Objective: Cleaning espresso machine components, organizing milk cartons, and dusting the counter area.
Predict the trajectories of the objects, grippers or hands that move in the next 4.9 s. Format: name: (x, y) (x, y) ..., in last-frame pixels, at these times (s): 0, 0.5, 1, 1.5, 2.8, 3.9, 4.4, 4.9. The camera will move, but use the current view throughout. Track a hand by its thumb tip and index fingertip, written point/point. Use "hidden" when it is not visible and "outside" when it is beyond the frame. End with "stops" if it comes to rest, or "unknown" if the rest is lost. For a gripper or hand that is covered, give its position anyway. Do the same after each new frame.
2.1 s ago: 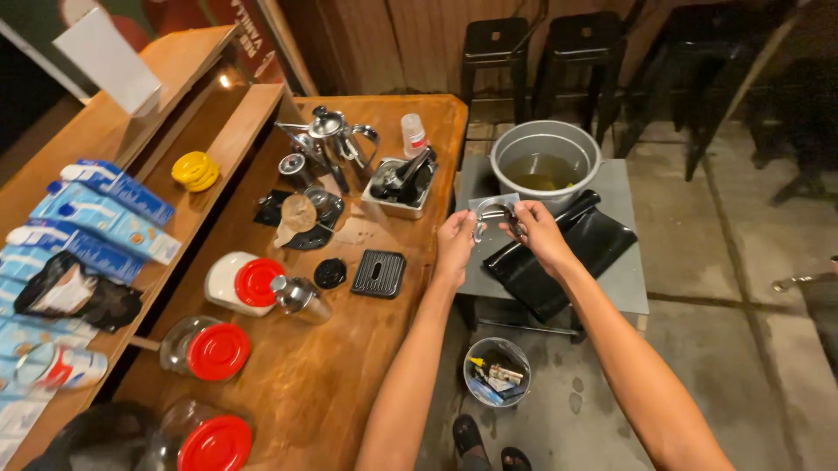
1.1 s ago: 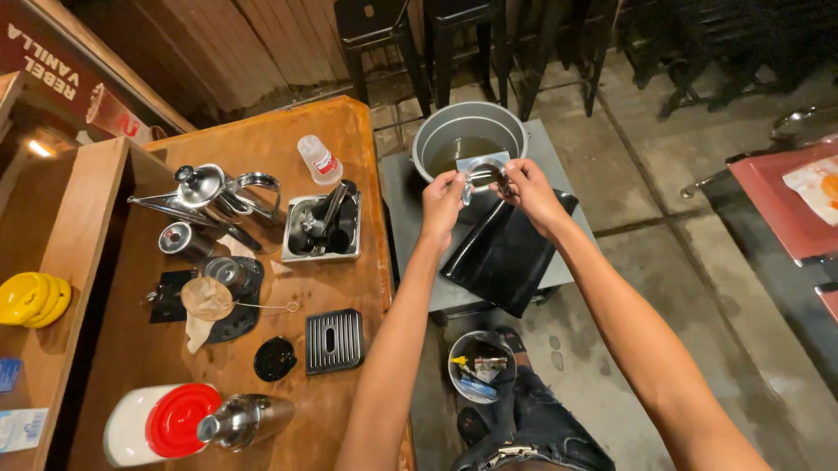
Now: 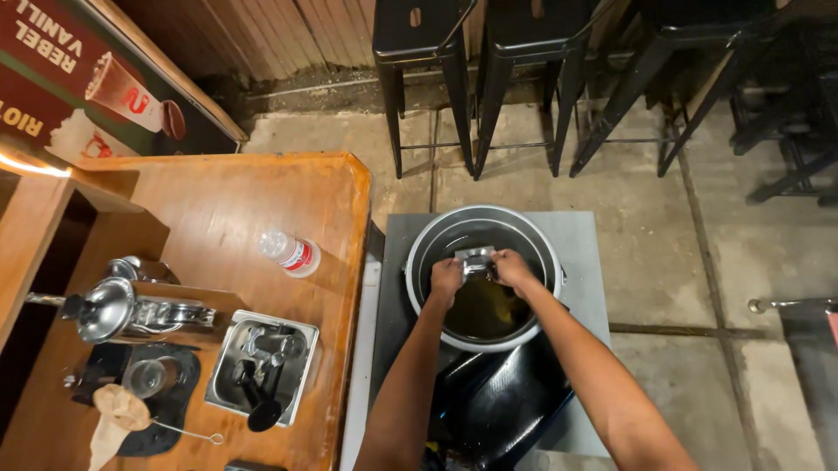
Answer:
left hand: (458, 259)/(463, 263) (458, 262)/(459, 266) (444, 263)/(446, 258) (435, 294)/(431, 284) (307, 458)/(295, 408) outside outside outside
right hand: (491, 251)/(491, 257) (485, 256)/(488, 256) (478, 264)/(480, 253) (489, 286)/(491, 279) (352, 371)/(358, 346) outside outside outside

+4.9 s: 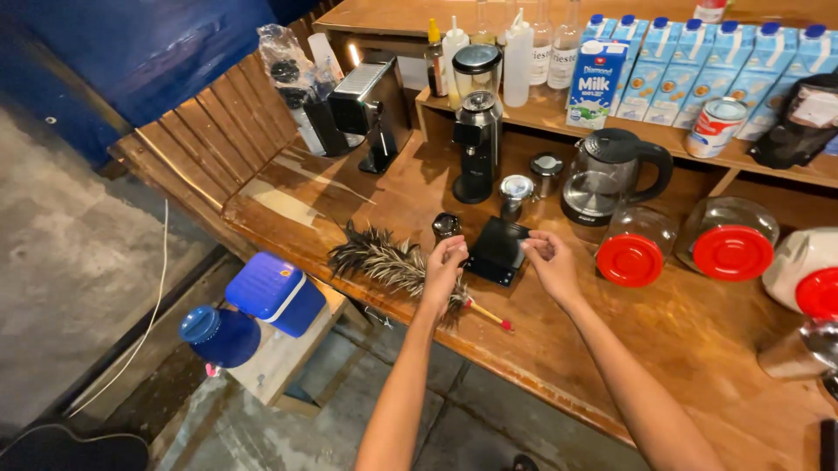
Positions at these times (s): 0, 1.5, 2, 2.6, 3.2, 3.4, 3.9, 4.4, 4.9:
feather duster with red-tipped handle: (399, 270) (394, 256) (392, 214) (459, 203) (436, 194) (417, 184) (428, 189) (427, 185) (414, 183)
left hand: (465, 248)/(462, 238) (407, 279)/(418, 265) (409, 245)/(418, 227) (470, 243)/(471, 219) (436, 223)/(443, 216) (436, 224)/(439, 216) (442, 226)/(446, 218) (436, 222)/(442, 217) (430, 216)/(434, 213)
right hand: (521, 246)/(528, 233) (456, 301)/(461, 285) (446, 284)/(452, 265) (451, 264)/(464, 245) (439, 244)/(457, 235) (436, 247)/(442, 235) (442, 240)/(445, 234) stops

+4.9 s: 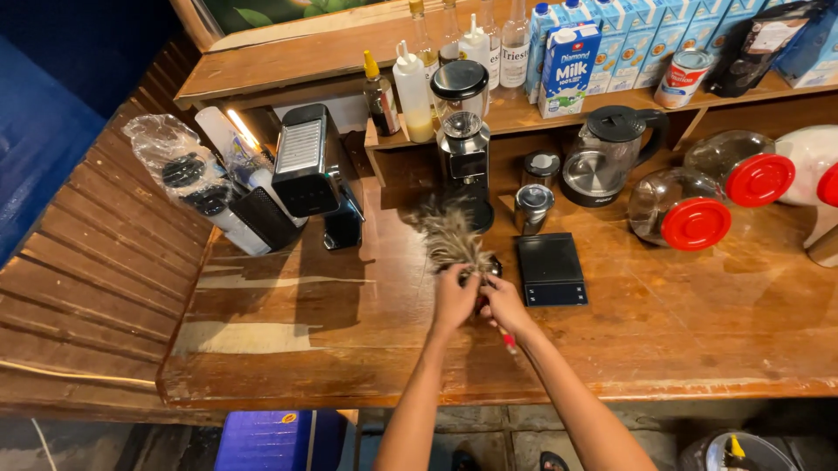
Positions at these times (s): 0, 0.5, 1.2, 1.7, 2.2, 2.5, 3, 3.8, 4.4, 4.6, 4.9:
feather duster with red-tipped handle: (457, 249) (441, 250) (494, 246) (442, 243) (407, 245) (381, 272) (351, 333) (334, 319) (309, 293) (303, 276) (229, 338)
left hand: (479, 274)/(473, 268) (473, 271)/(472, 266) (487, 278)/(488, 266) (446, 279)/(443, 272) (413, 300)/(405, 290) (419, 305)/(401, 301) (403, 372)/(381, 360) (414, 404)/(420, 395) (351, 358)/(354, 362) (324, 356)/(337, 362) (301, 392)/(307, 389)
right hand: (484, 287)/(484, 277) (483, 288)/(482, 276) (487, 284)/(489, 281) (452, 284)/(454, 276) (433, 285)/(427, 267) (421, 326)/(416, 311) (434, 376)/(420, 351) (380, 364)/(377, 349) (319, 340)/(320, 309) (311, 331)/(314, 306) (276, 370)/(268, 360)

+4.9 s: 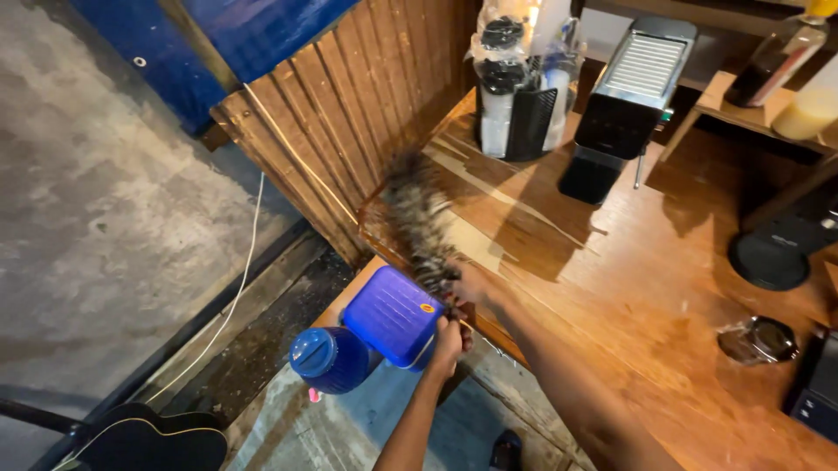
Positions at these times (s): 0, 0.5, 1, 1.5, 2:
feather duster with red-tipped handle: (423, 233) (467, 234) (536, 256) (423, 265) (657, 107)
left hand: (456, 318)/(461, 318) (480, 335)/(487, 342) (529, 350)/(537, 361) (492, 358)/(502, 366) (607, 229)/(607, 247)
right hand: (446, 286)/(442, 271) (480, 304)/(487, 268) (529, 317)/(534, 286) (479, 335)/(464, 293) (619, 186)/(641, 160)

